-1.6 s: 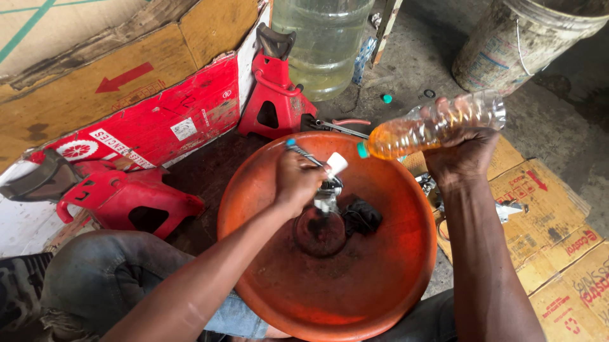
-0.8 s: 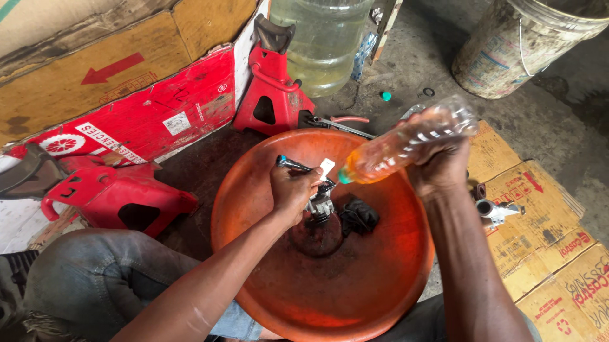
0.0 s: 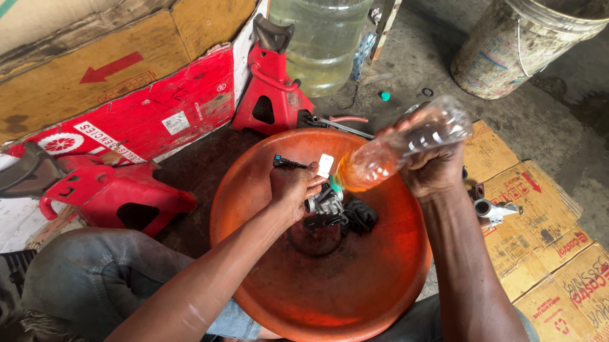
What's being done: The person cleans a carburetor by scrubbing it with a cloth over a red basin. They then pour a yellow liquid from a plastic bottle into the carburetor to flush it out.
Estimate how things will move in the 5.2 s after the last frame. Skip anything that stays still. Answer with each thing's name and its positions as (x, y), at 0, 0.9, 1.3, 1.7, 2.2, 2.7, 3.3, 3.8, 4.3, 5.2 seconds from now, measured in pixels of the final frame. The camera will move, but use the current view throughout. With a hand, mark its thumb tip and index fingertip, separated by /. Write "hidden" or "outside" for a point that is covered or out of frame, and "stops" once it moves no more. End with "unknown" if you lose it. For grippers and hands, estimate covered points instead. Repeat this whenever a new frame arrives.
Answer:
metal carburetor with cable: (324, 200) (327, 189) (333, 189) (333, 185) (333, 182) (328, 184) (327, 185) (330, 183) (330, 178) (334, 185)
plastic bottle of yellow liquid: (402, 146) (418, 144) (418, 145) (430, 141) (424, 143) (422, 143) (424, 137) (447, 128) (456, 132) (446, 137)
left hand: (317, 166)/(319, 172) (305, 158)/(307, 160) (310, 154)/(313, 158) (308, 151)/(310, 156) (300, 156)/(298, 157) (300, 153)/(305, 154) (310, 133)/(322, 148) (314, 135)/(324, 150) (323, 136)/(330, 157) (329, 175)/(321, 158)
right hand: (413, 149)/(419, 122) (431, 140)/(442, 117) (433, 141)/(439, 117) (450, 119)/(453, 113) (449, 127)/(452, 119) (443, 123)/(445, 119) (441, 135)/(449, 113) (476, 106)/(473, 110) (499, 102)/(487, 107) (474, 112)/(474, 107)

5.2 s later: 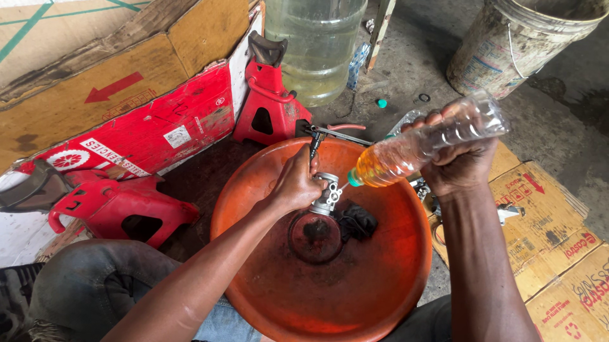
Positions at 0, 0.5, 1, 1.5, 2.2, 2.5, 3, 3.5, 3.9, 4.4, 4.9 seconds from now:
metal carburetor with cable: (326, 193) (326, 199) (338, 205) (331, 192) (324, 179) (324, 187) (320, 184) (320, 186) (317, 191) (309, 187) (317, 185)
left hand: (321, 183)/(313, 168) (323, 191)/(312, 175) (332, 204)/(331, 195) (320, 204)/(327, 182) (321, 186)/(316, 167) (305, 187)/(302, 174) (302, 176)/(304, 161) (308, 175)/(311, 160) (304, 173)/(320, 179) (295, 168)/(312, 171) (305, 163)/(323, 166)
right hand: (453, 117)/(452, 113) (437, 123)/(440, 115) (473, 133)/(462, 134) (473, 110)/(459, 113) (484, 101)/(466, 119) (489, 109)/(468, 113) (463, 107)/(457, 114) (469, 109)/(452, 119) (476, 109)/(466, 114) (484, 112)/(464, 111) (488, 108)/(461, 112)

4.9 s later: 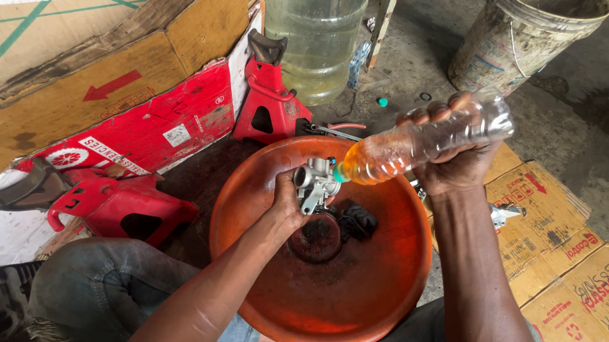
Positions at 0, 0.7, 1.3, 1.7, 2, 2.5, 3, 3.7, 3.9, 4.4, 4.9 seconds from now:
metal carburetor with cable: (316, 183) (313, 179) (321, 175) (315, 169) (316, 171) (313, 169) (317, 173) (318, 176) stops
plastic bottle of yellow liquid: (424, 140) (418, 145) (428, 134) (421, 135) (419, 138) (411, 145) (406, 148) stops
left hand: (304, 162)/(322, 165) (296, 157)/(316, 159) (305, 158)/(337, 172) (299, 155)/(333, 164) (294, 153)/(330, 170) (295, 152)/(327, 160) (300, 153)/(321, 164) (318, 164)/(322, 169) (321, 166)/(322, 169) (332, 173)/(324, 171) (324, 168)/(328, 168)
right hand: (487, 105)/(460, 109) (481, 103)/(454, 113) (471, 102)/(455, 111) (469, 101)/(455, 108) (442, 110)/(438, 114) (440, 123)/(438, 120) (451, 117)/(433, 126) (437, 114)/(427, 132) (441, 113)/(429, 128) (437, 122)/(424, 129) (433, 122)/(422, 128)

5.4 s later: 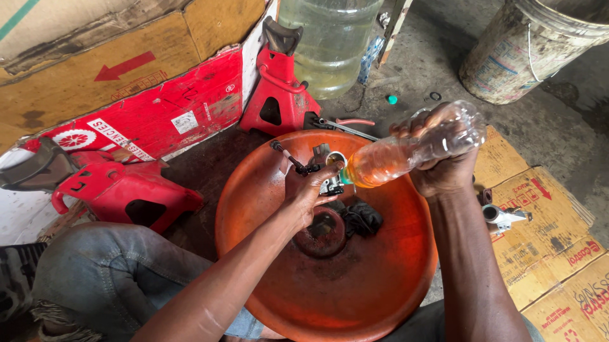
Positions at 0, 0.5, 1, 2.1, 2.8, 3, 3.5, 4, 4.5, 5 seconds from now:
metal carburetor with cable: (329, 172) (329, 174) (328, 174) (335, 182) (323, 166) (323, 167) (322, 165) (315, 167) (323, 193) (328, 193)
plastic bottle of yellow liquid: (413, 147) (412, 148) (425, 141) (440, 134) (436, 142) (432, 145) (424, 144) (433, 141) (425, 141) (430, 144)
left hand: (337, 168)/(338, 168) (334, 169)/(336, 167) (348, 192)/(325, 164) (323, 162)/(334, 169) (304, 163)/(335, 168) (310, 166)/(338, 175) (302, 164)/(338, 180) (303, 169)/(343, 188) (324, 181)/(314, 178) (332, 213)/(324, 170)
right hand: (442, 119)/(433, 125) (444, 123)/(434, 128) (487, 111)/(454, 119) (494, 99)/(474, 109) (499, 106)/(474, 120) (489, 107)/(466, 117) (450, 124)/(452, 125) (482, 113)/(465, 121) (475, 115)/(457, 129) (484, 116)/(464, 123)

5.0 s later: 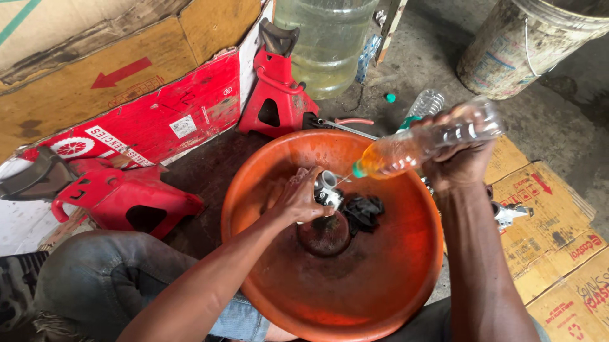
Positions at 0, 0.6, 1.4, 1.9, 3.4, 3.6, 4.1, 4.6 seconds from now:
metal carburetor with cable: (327, 192) (342, 184) (338, 179) (344, 183) (326, 167) (322, 185) (322, 182) (325, 188)
plastic bottle of yellow liquid: (428, 141) (451, 137) (440, 143) (433, 144) (467, 129) (444, 138) (426, 141) (426, 146)
left hand: (332, 212)/(323, 169) (343, 208)/(344, 163) (331, 204)/(344, 161) (358, 203)/(341, 168) (327, 162)/(323, 155) (300, 170)/(328, 187) (298, 175)/(333, 189) (301, 179)/(335, 191)
right hand: (482, 110)/(462, 118) (493, 104)/(481, 115) (475, 110)/(470, 119) (482, 109)/(472, 117) (523, 113)/(505, 115) (486, 107)/(474, 107) (455, 112)/(453, 120) (448, 116)/(446, 126)

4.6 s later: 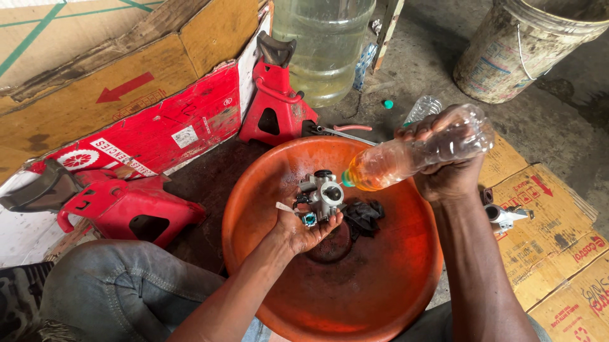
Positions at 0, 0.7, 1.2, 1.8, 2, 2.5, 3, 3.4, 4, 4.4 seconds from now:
metal carburetor with cable: (322, 194) (322, 192) (321, 192) (312, 175) (315, 174) (328, 172) (330, 166) (328, 162) (336, 181) (326, 177)
plastic bottle of yellow liquid: (418, 151) (414, 155) (409, 157) (415, 153) (420, 148) (413, 153) (400, 153) (407, 150) (439, 135) (436, 136)
left hand: (298, 186)/(332, 197) (299, 184)/(332, 194) (297, 185)/(334, 195) (289, 173)/(317, 172) (292, 173)/(316, 171) (313, 167)/(327, 167) (318, 167)/(331, 162) (326, 185)/(334, 166) (330, 204)/(334, 159) (321, 207)/(328, 158)
right hand: (438, 121)/(436, 131) (447, 122)/(434, 134) (438, 131)/(428, 136) (465, 115)/(444, 126) (453, 114)/(441, 125) (449, 124)/(440, 126) (433, 116)/(425, 124) (440, 120)/(431, 123) (480, 106)/(472, 108) (494, 107)/(475, 122)

